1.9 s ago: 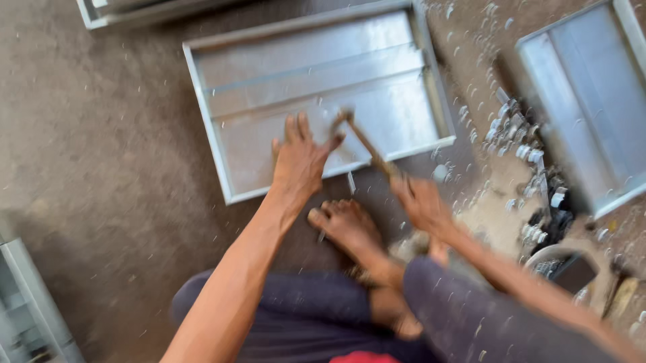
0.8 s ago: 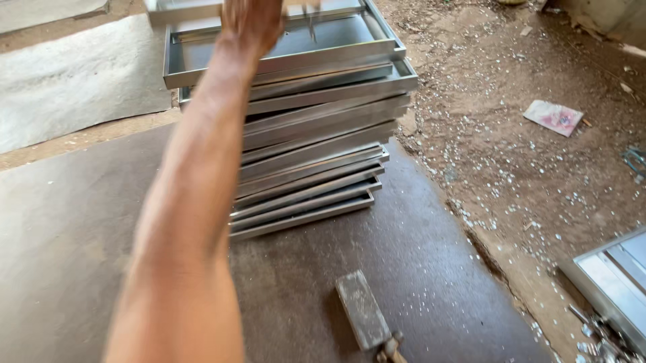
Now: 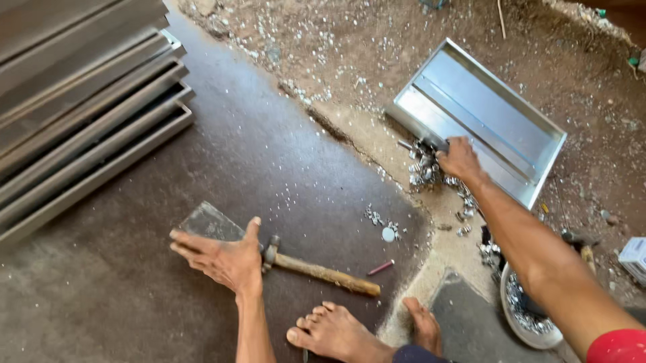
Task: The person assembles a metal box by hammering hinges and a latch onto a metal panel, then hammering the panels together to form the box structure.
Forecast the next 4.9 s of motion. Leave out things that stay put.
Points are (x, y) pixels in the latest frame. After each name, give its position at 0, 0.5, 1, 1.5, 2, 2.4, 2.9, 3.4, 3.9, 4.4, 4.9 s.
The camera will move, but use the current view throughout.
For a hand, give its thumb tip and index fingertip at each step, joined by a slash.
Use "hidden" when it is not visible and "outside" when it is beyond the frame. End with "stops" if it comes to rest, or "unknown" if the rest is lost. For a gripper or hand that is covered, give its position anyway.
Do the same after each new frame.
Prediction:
shallow steel tray panel: (479, 121) (445, 135) (246, 325) (263, 321) (268, 290) (251, 303) (255, 295) stops
wooden-handled hammer: (318, 272) (318, 272) (318, 272) (318, 272) (318, 272) (318, 272) (318, 272) (318, 272) (318, 272) (318, 272) (425, 311)
rectangular iron block: (210, 228) (210, 228) outside outside hidden hidden hidden hidden hidden hidden hidden
left hand: (257, 223)/(175, 230) (346, 297)/(309, 243) outside/(214, 349) outside outside outside outside (477, 301)/(467, 290) (459, 298)/(456, 292) (433, 296)/(431, 280) (387, 315)/(383, 303)
right hand: (362, 237)/(359, 220) (323, 362)/(305, 359) outside/(283, 327) outside/(336, 312) (381, 270)/(381, 269) (377, 275)/(380, 277) (477, 267)/(475, 252) (539, 280)/(532, 265) (525, 207)/(528, 214) (453, 312)/(448, 293) (441, 324)/(436, 309)

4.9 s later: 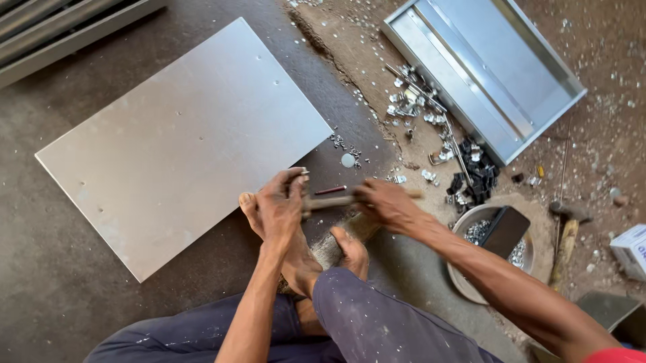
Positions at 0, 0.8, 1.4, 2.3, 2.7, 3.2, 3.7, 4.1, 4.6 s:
shallow steel tray panel: (187, 148) (187, 148) (187, 148) (187, 148) (187, 148) (187, 148) (183, 156) (147, 164) (147, 164)
wooden-handled hammer: (348, 200) (400, 199) (384, 200) (398, 226) stops
steel sliding bolt latch: (457, 151) (457, 151) (457, 151) (457, 151) (457, 151) (421, 142) (374, 131) (252, 165) (235, 164)
left hand: (302, 179)/(302, 170) (336, 177)/(339, 175) (329, 177)/(322, 179) (340, 179)/(342, 183) (339, 173)/(351, 183) (211, 180)/(190, 159) (106, 210)/(114, 238) (200, 218)/(195, 211) (198, 202)/(194, 194)
right hand: (354, 207)/(355, 196) (406, 226)/(407, 209) (391, 223)/(390, 206) (407, 163)/(409, 151) (388, 163)/(390, 156) (449, 152)/(470, 159) (391, 125)/(388, 130) (276, 185)/(271, 186) (256, 187)/(251, 189)

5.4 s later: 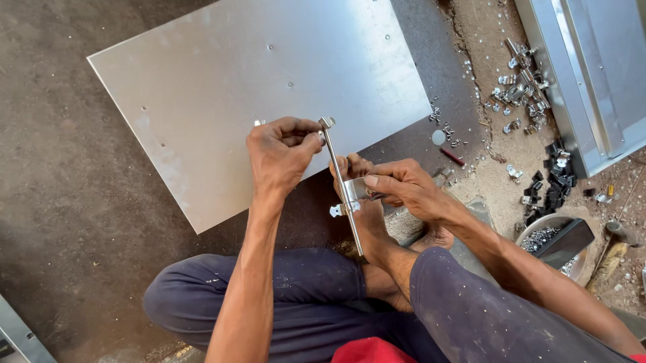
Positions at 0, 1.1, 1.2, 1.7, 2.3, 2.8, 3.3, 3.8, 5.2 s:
steel sliding bolt latch: (345, 190) (322, 119) (311, 133) (300, 144) (303, 147) (313, 141) (310, 142) (301, 148) (299, 149)
small steel bolt bracket: (341, 210) (332, 101) (312, 139) (314, 155) stops
small steel bolt bracket: (325, 125) (310, 129) (318, 110) (299, 131) (297, 135) (292, 103) stops
dark red marking pen: (452, 156) hidden hidden hidden hidden hidden (454, 145) (337, 146) (328, 140)
left hand: (314, 134)/(317, 127) (309, 192)/(309, 183) (295, 192)/(288, 181) (301, 172)/(296, 160) (299, 133)/(283, 131) (289, 118)/(261, 94) (311, 151)/(275, 90) (304, 159)/(273, 97) (306, 161)/(274, 98)
right hand: (374, 181)/(363, 189) (343, 143)/(330, 130) (342, 139)/(332, 127) (334, 150)/(310, 140) (340, 154)/(316, 136) (425, 121)/(427, 114) (457, 147)/(455, 136) (331, 156)/(328, 146) (310, 147)/(308, 140)

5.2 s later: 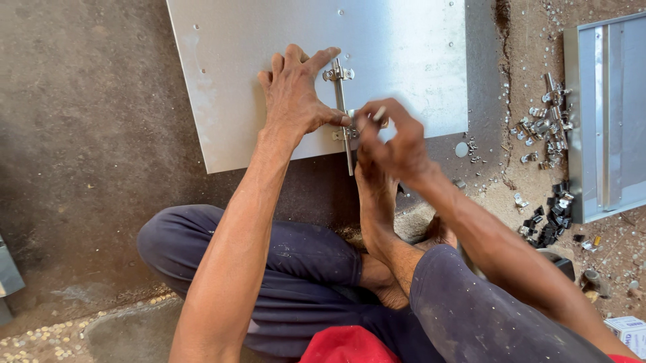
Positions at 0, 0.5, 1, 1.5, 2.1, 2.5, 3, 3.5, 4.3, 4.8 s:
shallow steel tray panel: (323, 55) (323, 55) (323, 55) (323, 55) (323, 55) (323, 55) (323, 55) (323, 55) (340, 61) (355, 61)
steel sliding bolt latch: (344, 118) (347, 118) (347, 122) (352, 119) (343, 118) (346, 116) (346, 116) (345, 121) (330, 191) (330, 191)
small steel bolt bracket: (338, 75) (338, 75) (338, 75) (338, 75) (338, 75) (338, 75) (338, 75) (342, 72) (351, 159) (351, 159)
small steel latch staple: (377, 120) (377, 120) (377, 120) (377, 120) (377, 120) (373, 116) (373, 117) (452, 137) stops
dark red marking pen: (376, 117) (363, 69) (345, 73) (404, 111) (407, 113) (396, 123) (393, 111) (421, 150) (445, 137) (445, 137)
left hand: (349, 132)/(335, 58) (347, 135)/(338, 61) (350, 132)/(334, 57) (352, 128)/(329, 61) (327, 107)/(326, 103) (369, 127)/(370, 105) (366, 128)/(368, 109) (357, 111)/(338, 66) (289, 137)/(302, 149) (308, 129)/(316, 137)
right hand: (361, 118)/(360, 110) (360, 72)/(359, 66) (343, 78)/(339, 70) (404, 110)/(397, 111) (396, 118)/(394, 111) (389, 130)/(389, 116) (388, 117)/(387, 108) (418, 160)/(427, 159) (441, 143)/(447, 141) (479, 100)/(479, 114)

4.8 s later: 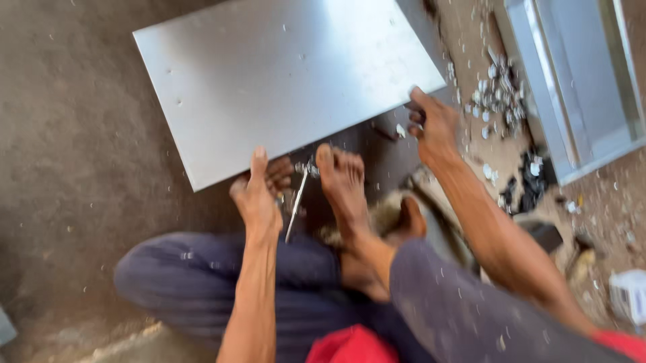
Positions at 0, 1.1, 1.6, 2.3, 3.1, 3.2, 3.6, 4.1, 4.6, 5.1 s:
wooden-handled hammer: (444, 222) (444, 222) (444, 204) (443, 180) (435, 159) (404, 141) (451, 142) (424, 144) (477, 117) (423, 124)
round-headed steel punch: hidden hidden hidden (319, 120) (326, 129) (327, 114) (341, 112) (343, 118) (353, 97) (356, 99)
left hand: (256, 147)/(269, 153) (375, 149)/(375, 150) (383, 155)/(379, 148) (318, 131)/(323, 116) (321, 130)/(326, 121) (322, 123)/(327, 113) (342, 117)/(341, 113) (344, 121)/(344, 113) (354, 103)/(349, 101) (350, 104)/(350, 97)
right hand: (420, 89)/(422, 103) (401, 154)/(402, 149) (400, 129)/(402, 120) (442, 203)/(446, 197) (430, 194)/(421, 178) (412, 190)/(407, 167) (453, 197)/(451, 173) (434, 191)/(430, 173) (461, 183)/(461, 171) (429, 176)/(426, 165)

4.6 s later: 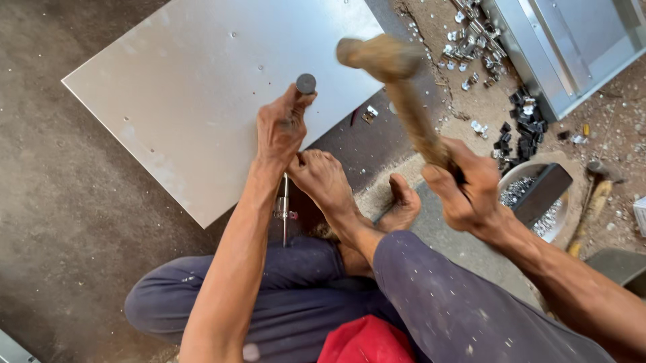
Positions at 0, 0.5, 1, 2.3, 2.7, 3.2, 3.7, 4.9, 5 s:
wooden-handled hammer: (409, 106) (364, 117) (435, 91) (300, 127) (294, 123) (299, 86) (278, 115) (385, 166) (399, 171)
round-headed steel punch: (305, 89) (308, 91) (313, 92) (205, 85) (202, 83) (227, 86) (239, 92) (192, 144) (233, 198)
left hand: (309, 94)/(303, 92) (304, 96)/(303, 89) (314, 101)/(309, 95) (213, 97)/(212, 92) (216, 92)/(216, 87) (233, 94)/(232, 91) (232, 96)/(235, 91) (213, 151)/(218, 148) (242, 205)/(244, 201)
right hand: (429, 164)/(430, 149) (399, 158)/(397, 144) (436, 157)/(426, 148) (338, 158)/(337, 130) (332, 154)/(329, 127) (351, 145)/(345, 123) (331, 151)/(329, 125) (413, 192)/(413, 163) (425, 193)/(425, 165)

